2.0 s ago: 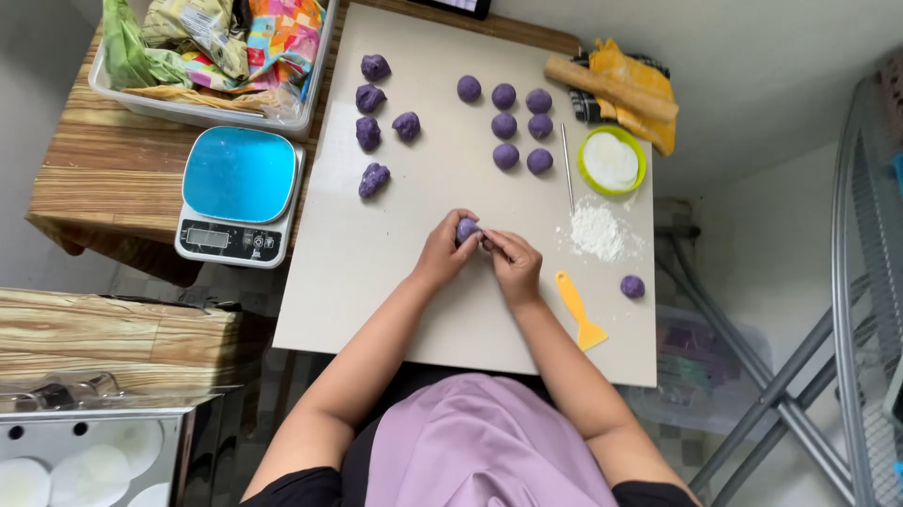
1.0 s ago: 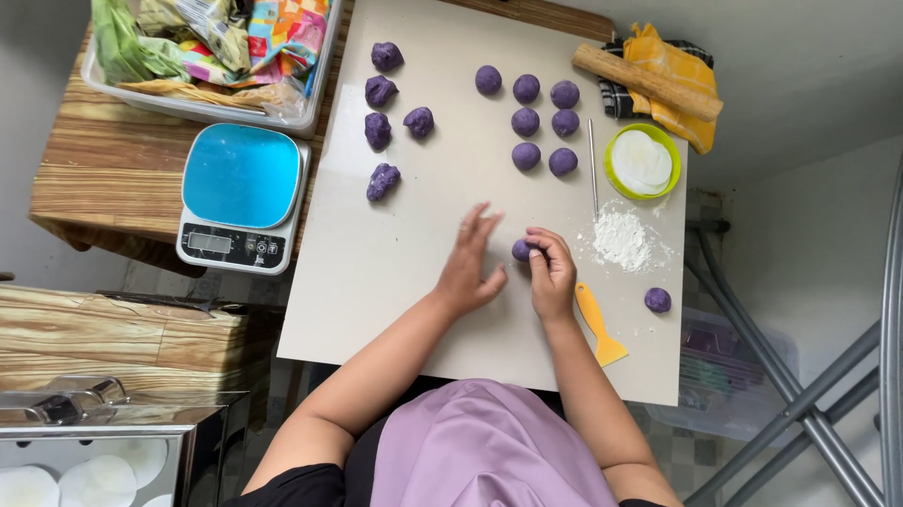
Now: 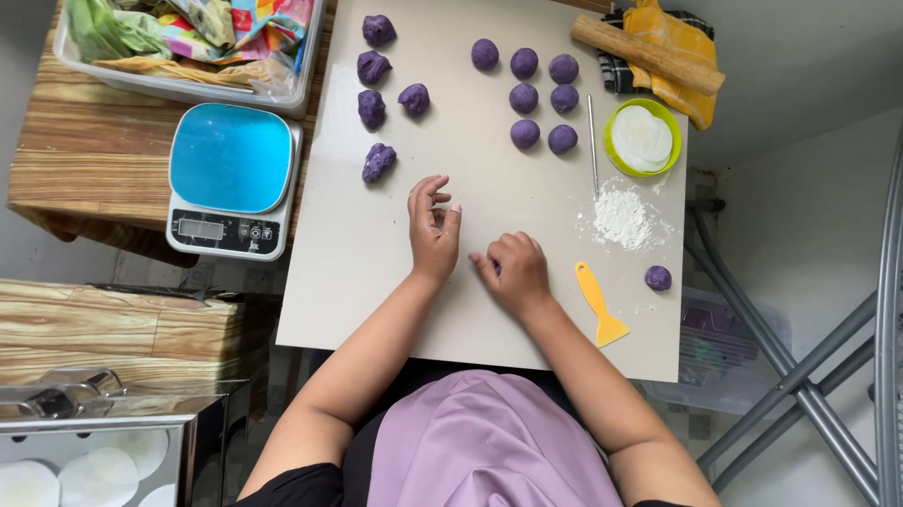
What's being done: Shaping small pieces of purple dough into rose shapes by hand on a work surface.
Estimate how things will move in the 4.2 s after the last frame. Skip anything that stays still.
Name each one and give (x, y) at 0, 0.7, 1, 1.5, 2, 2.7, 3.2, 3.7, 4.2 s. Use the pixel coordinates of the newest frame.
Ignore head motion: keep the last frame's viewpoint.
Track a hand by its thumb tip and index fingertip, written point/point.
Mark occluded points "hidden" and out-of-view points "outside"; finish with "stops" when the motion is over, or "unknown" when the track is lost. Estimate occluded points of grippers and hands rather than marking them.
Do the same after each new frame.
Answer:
right hand: (469, 256)/(496, 268) (474, 207)/(474, 186) (484, 263)/(489, 233) (442, 170)/(458, 164) (476, 258)/(500, 264) (453, 199)/(477, 205) (468, 239)/(492, 239) (464, 205)/(480, 214) (458, 248)/(484, 256)

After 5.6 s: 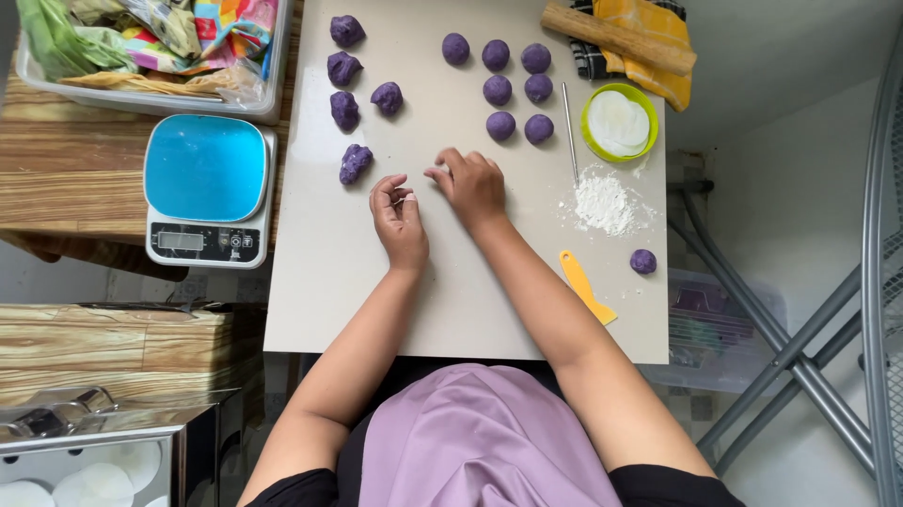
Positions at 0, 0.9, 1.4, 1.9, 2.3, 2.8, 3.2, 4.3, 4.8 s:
right hand: (428, 172)/(443, 164) (430, 172)/(452, 179) (467, 214)/(479, 215) (417, 185)/(429, 189) (442, 227)/(450, 225) (450, 169)/(464, 166) (473, 200)/(479, 200) (432, 199)/(445, 204) (423, 179)/(453, 167)

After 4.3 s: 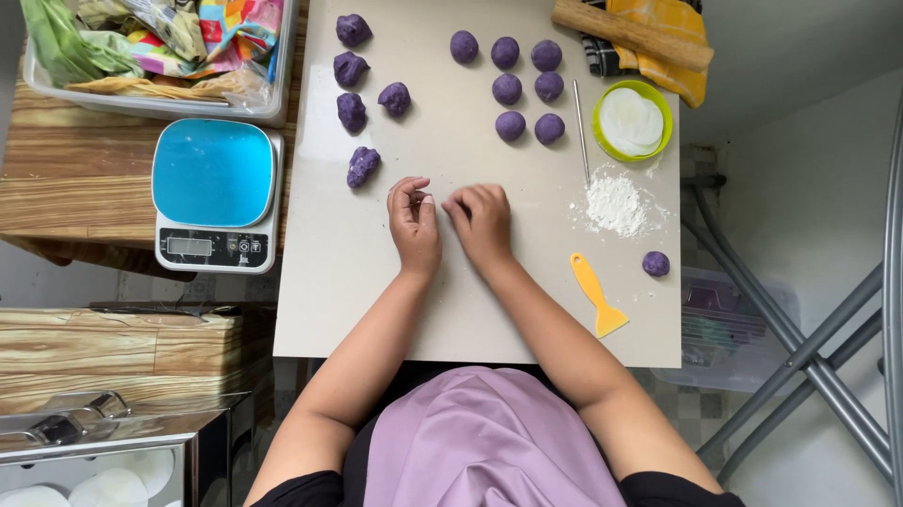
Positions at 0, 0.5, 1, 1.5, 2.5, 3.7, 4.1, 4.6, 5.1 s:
smooth purple dough ball: hidden hidden (482, 217) (482, 219) (483, 223) (467, 219) (476, 213) (468, 207) (463, 215)
left hand: (426, 200)/(426, 186) (427, 200)/(427, 186) (424, 204)/(424, 190) (426, 208)/(426, 193) (436, 203)/(442, 190) (453, 216)/(467, 200) (467, 213)/(475, 186) (467, 217)/(465, 183) (466, 230)/(468, 188)
right hand: (441, 202)/(454, 208) (432, 183)/(462, 170) (464, 216)/(473, 212) (442, 186)/(451, 191) (483, 201)/(480, 216) (488, 206)/(459, 187) (488, 206)/(473, 192) (479, 208)/(473, 187) (471, 216)/(469, 206)

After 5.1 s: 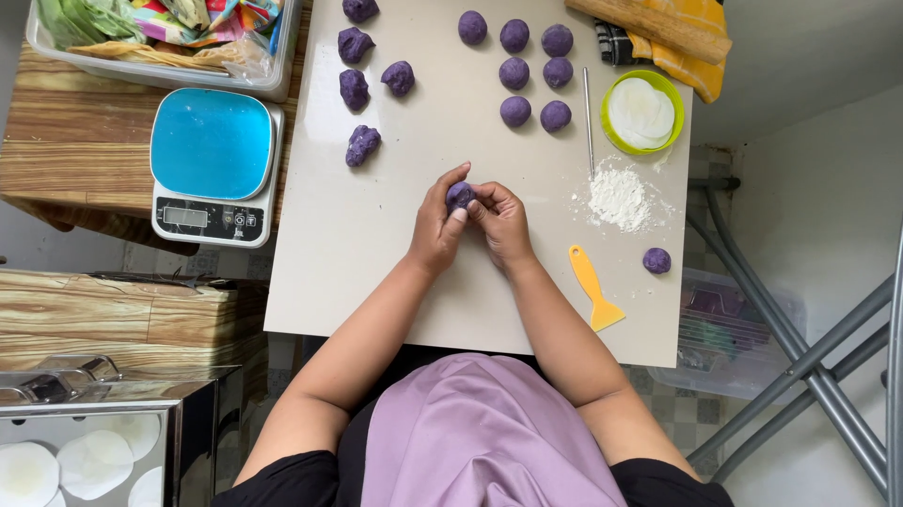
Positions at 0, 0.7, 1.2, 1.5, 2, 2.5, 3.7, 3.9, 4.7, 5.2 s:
smooth purple dough ball: (460, 196) (439, 192) (461, 194) (453, 196) (472, 190) (464, 206) (440, 196) (427, 188) (444, 191) (474, 187)
left hand: (461, 210)/(466, 168) (429, 185)/(446, 161) (458, 188)/(472, 179) (437, 178)/(459, 175) (466, 193)/(468, 172) (472, 211)/(464, 169) (422, 174)/(442, 181) (443, 175)/(444, 180) (427, 170)/(448, 173) (463, 189)/(469, 171)
right hand: (469, 199)/(468, 188) (442, 221)/(450, 182) (472, 197)/(473, 188) (460, 203)/(464, 189) (491, 185)/(477, 178) (483, 190)/(473, 185) (467, 193)/(461, 179) (466, 194)/(460, 179) (450, 208)/(460, 188) (497, 182)/(481, 170)

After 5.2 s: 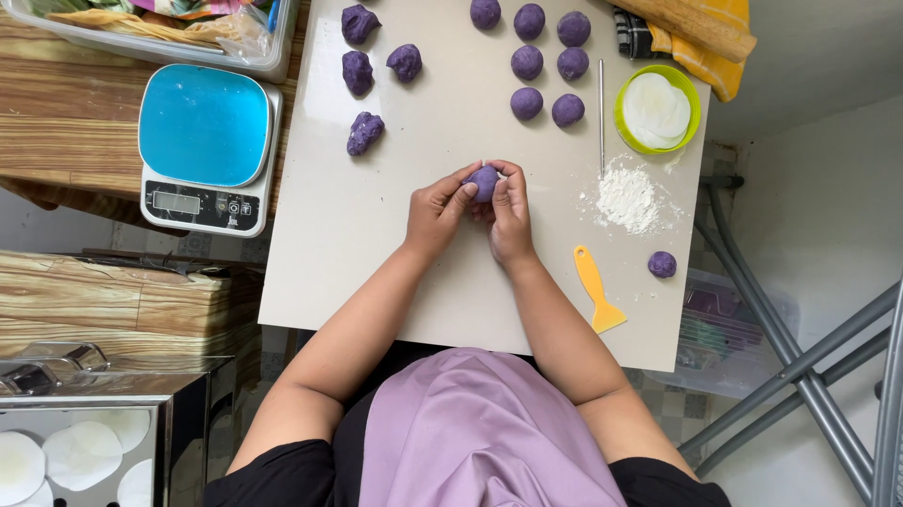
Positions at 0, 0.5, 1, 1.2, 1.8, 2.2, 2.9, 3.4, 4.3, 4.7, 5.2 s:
smooth purple dough ball: (483, 183) (490, 188) (499, 191) (487, 203) (473, 203) (465, 200) (441, 184) (439, 191) stops
left hand: (471, 185)/(478, 166) (480, 191)/(483, 176) (492, 203)/(493, 197) (496, 213)/(475, 170) (453, 188)/(484, 189) (450, 181)/(479, 189) (436, 168)/(451, 166) (458, 175)/(463, 184) (436, 178)/(457, 170) (439, 167)/(463, 178) (423, 168)/(456, 183)
right hand: (507, 180)/(490, 165) (515, 181)/(494, 166) (522, 179)/(494, 176) (510, 188)/(483, 187) (489, 202)/(482, 171) (474, 205)/(474, 173) (472, 194)/(474, 165) (466, 194)/(465, 171) stops

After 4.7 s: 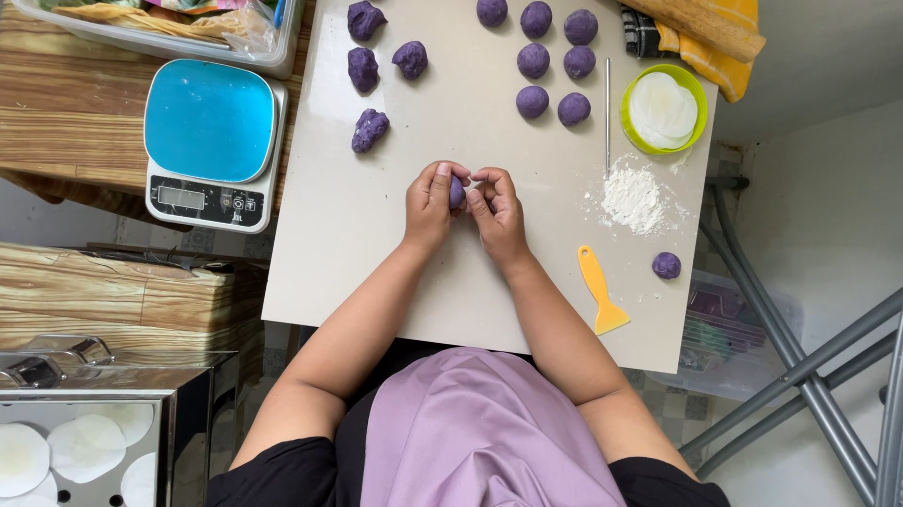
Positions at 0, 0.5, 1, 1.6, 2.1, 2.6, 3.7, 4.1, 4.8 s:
smooth purple dough ball: (454, 192) (449, 192) (447, 185) (487, 62) (477, 52) stops
rough purple dough lump: (411, 58) (411, 58) (411, 58) (411, 58) (411, 58) (400, 65) (458, 176) stops
left hand: (444, 166)/(467, 176) (427, 165)/(460, 181) (416, 160)/(461, 164) (420, 162)/(434, 132) (447, 164)/(447, 137) (426, 154)/(420, 136) (446, 179)/(459, 166) (453, 180)/(466, 156) (448, 176)/(457, 155)
right hand: (474, 190)/(472, 176) (469, 193)/(470, 173) (457, 199)/(469, 171) (473, 78)/(489, 46) (467, 66)/(480, 11) (384, 77)/(379, 43) (484, 170)/(467, 156) (482, 165)/(479, 158) (585, 197)/(631, 185)

